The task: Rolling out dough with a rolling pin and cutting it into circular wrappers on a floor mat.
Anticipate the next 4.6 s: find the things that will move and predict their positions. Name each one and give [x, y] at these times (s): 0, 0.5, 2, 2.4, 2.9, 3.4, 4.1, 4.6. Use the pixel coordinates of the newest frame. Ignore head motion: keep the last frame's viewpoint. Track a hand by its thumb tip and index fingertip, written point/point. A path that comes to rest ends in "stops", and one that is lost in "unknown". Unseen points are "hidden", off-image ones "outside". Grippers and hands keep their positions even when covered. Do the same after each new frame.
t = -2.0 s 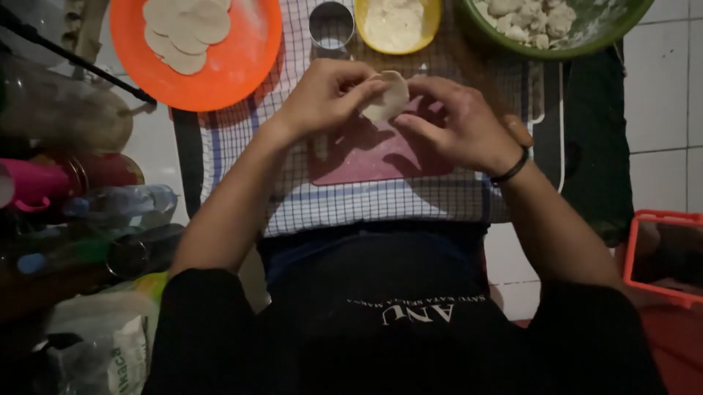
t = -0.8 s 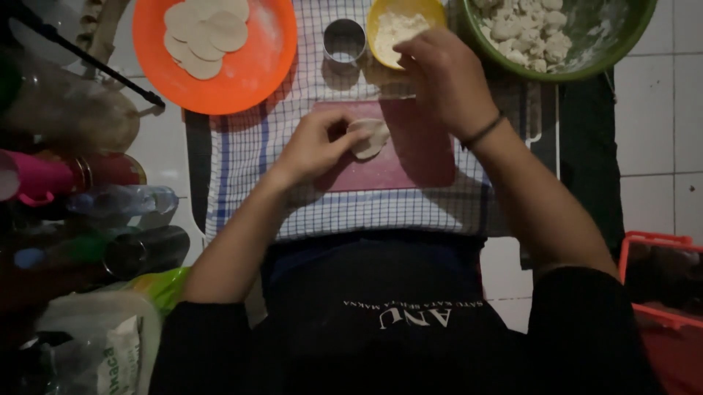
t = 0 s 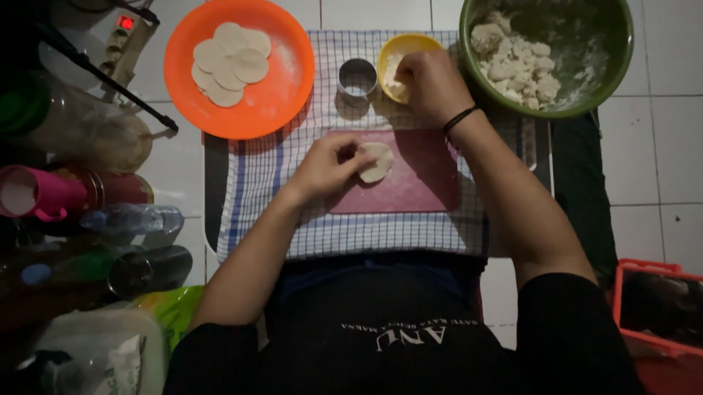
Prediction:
flat round dough wrapper: [375, 161] [364, 148] [361, 150] [361, 152] [363, 157] [394, 175] stops
left hand: [372, 159]/[373, 159] [358, 140]/[359, 139] [362, 142]/[360, 139] [362, 144]/[360, 139] [365, 152]/[363, 145] [387, 160]/[390, 141] [386, 195]/[382, 168] [385, 195]/[382, 174]
right hand: [408, 75]/[400, 74] [407, 143]/[412, 143] [374, 235]/[391, 172] [377, 248]/[383, 185] [380, 242]/[386, 186] [398, 184]/[405, 183] [406, 185]/[408, 179] [398, 190]/[401, 183]

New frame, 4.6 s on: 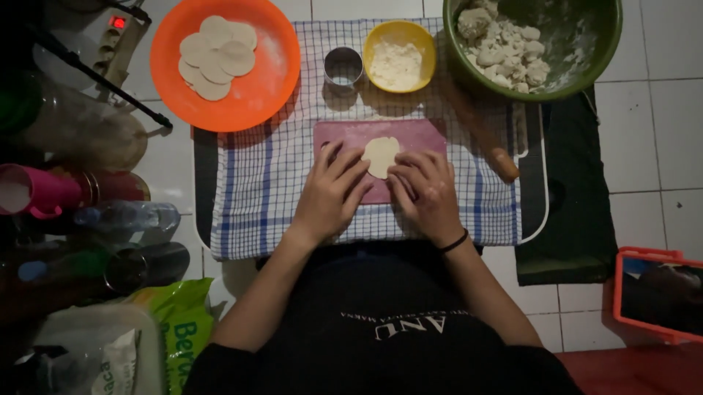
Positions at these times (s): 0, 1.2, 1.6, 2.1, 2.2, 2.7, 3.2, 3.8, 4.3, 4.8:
right hand: [386, 177]/[389, 170] [368, 195]/[374, 167] [378, 194]/[378, 173] [391, 182]/[391, 172] [390, 183]/[391, 176] [391, 183]/[391, 178] [391, 183]/[391, 178] [482, 151]/[492, 135] [476, 153]/[491, 139] [478, 153]/[498, 139]

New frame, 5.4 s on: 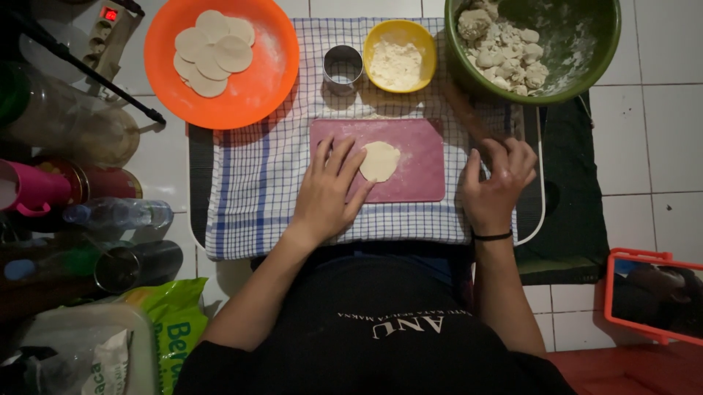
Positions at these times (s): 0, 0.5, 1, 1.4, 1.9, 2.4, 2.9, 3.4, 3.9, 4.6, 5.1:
flat round dough wrapper: [379, 161] [379, 161] [378, 162] [377, 165] [376, 171] [378, 172] [376, 171] [373, 176] [380, 148] [375, 102] [361, 102]
left hand: [372, 184]/[364, 152] [372, 182]/[362, 147] [380, 169]/[364, 140] [381, 166]/[367, 149] [375, 178]/[372, 162] [373, 167]/[371, 167] [372, 161]/[372, 154] [377, 172]/[375, 162] [371, 145]/[372, 148] [371, 110]/[377, 117] [372, 104]/[379, 111]
right hand: [473, 150]/[481, 141] [472, 149]/[480, 141] [471, 150]/[479, 143] [412, 167]/[416, 156] [383, 174]/[390, 153] [383, 172]/[388, 169] [372, 176]/[384, 183] [372, 185]/[380, 195] [381, 168]/[384, 175] [377, 143]/[379, 154] [371, 134]/[378, 148]

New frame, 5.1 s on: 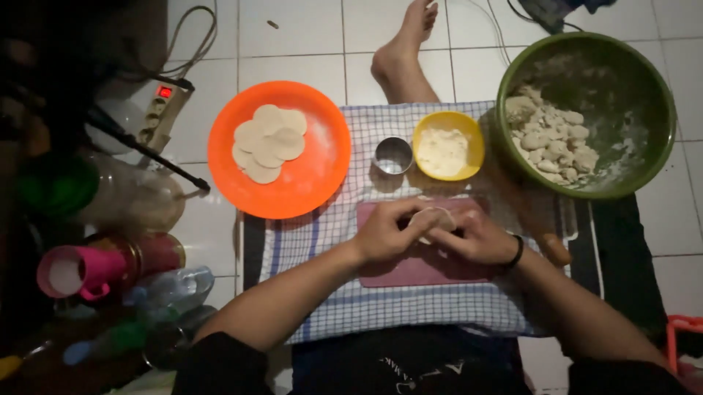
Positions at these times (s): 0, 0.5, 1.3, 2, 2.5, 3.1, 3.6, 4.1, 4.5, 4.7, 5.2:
flat round dough wrapper: [433, 224] [434, 222] [431, 230] [430, 225] [426, 223] [428, 228] [426, 227] [426, 232] [425, 234] [425, 235] [418, 220]
left hand: [436, 215]/[441, 219] [440, 230]/[443, 215] [431, 213]/[430, 217] [425, 224]/[425, 214] [424, 209]/[421, 213] [426, 210]/[425, 214] [428, 209]/[431, 213] [431, 216]/[433, 214] [431, 221]/[431, 221] [433, 224]/[433, 222] [432, 211]/[431, 211]
right hand: [430, 236]/[436, 247] [426, 241]/[442, 250] [431, 239]/[451, 255] [437, 223]/[450, 247] [439, 219]/[447, 246] [434, 236]/[449, 253] [442, 225]/[444, 248] [446, 225]/[449, 249] [444, 228]/[452, 249] [442, 229]/[451, 251] [439, 210]/[436, 207]

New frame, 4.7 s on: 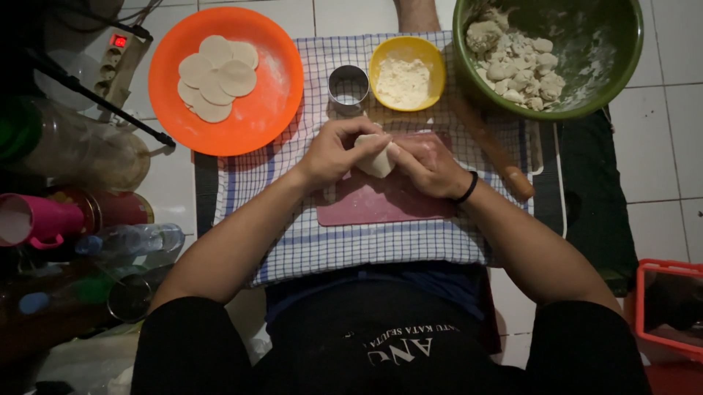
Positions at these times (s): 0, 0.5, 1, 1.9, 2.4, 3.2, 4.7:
left hand: [383, 143]/[385, 143] [381, 129]/[383, 132] [379, 133]/[381, 132] [386, 137]/[390, 127] [374, 124]/[377, 127] [377, 134]/[374, 117] [377, 124]/[377, 126]
right hand: [388, 144]/[401, 171] [394, 134]/[391, 132] [393, 134]/[391, 136] [389, 137]/[387, 134] [381, 147]/[383, 137] [380, 148]/[378, 148] [386, 137]/[388, 149]

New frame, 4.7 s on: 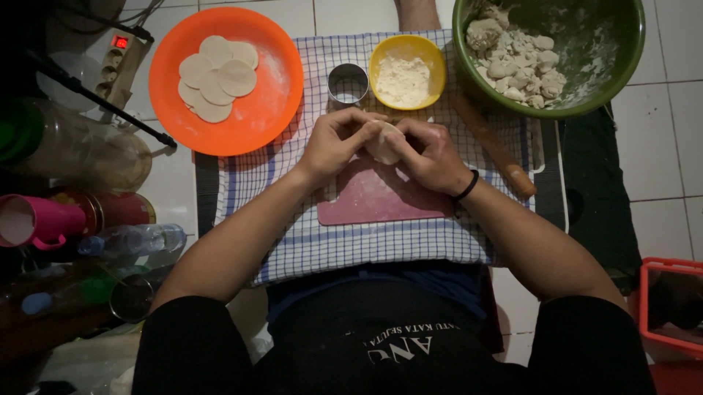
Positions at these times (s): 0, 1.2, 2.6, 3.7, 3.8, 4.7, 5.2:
flat round dough wrapper: [383, 143] [382, 144] [388, 145] [389, 133] [391, 133] [388, 135] [391, 129]
left hand: [379, 122]/[379, 124] [379, 127]/[379, 125] [383, 136]/[375, 147] [381, 130]/[375, 149] [377, 121]/[370, 151] [380, 122]/[375, 152] [385, 122]/[375, 156]
right hand: [388, 135]/[390, 147] [378, 148]/[393, 158] [377, 159]/[391, 171] [387, 146]/[407, 167] [388, 148]/[410, 167] [388, 143]/[405, 170] [399, 133]/[413, 164]

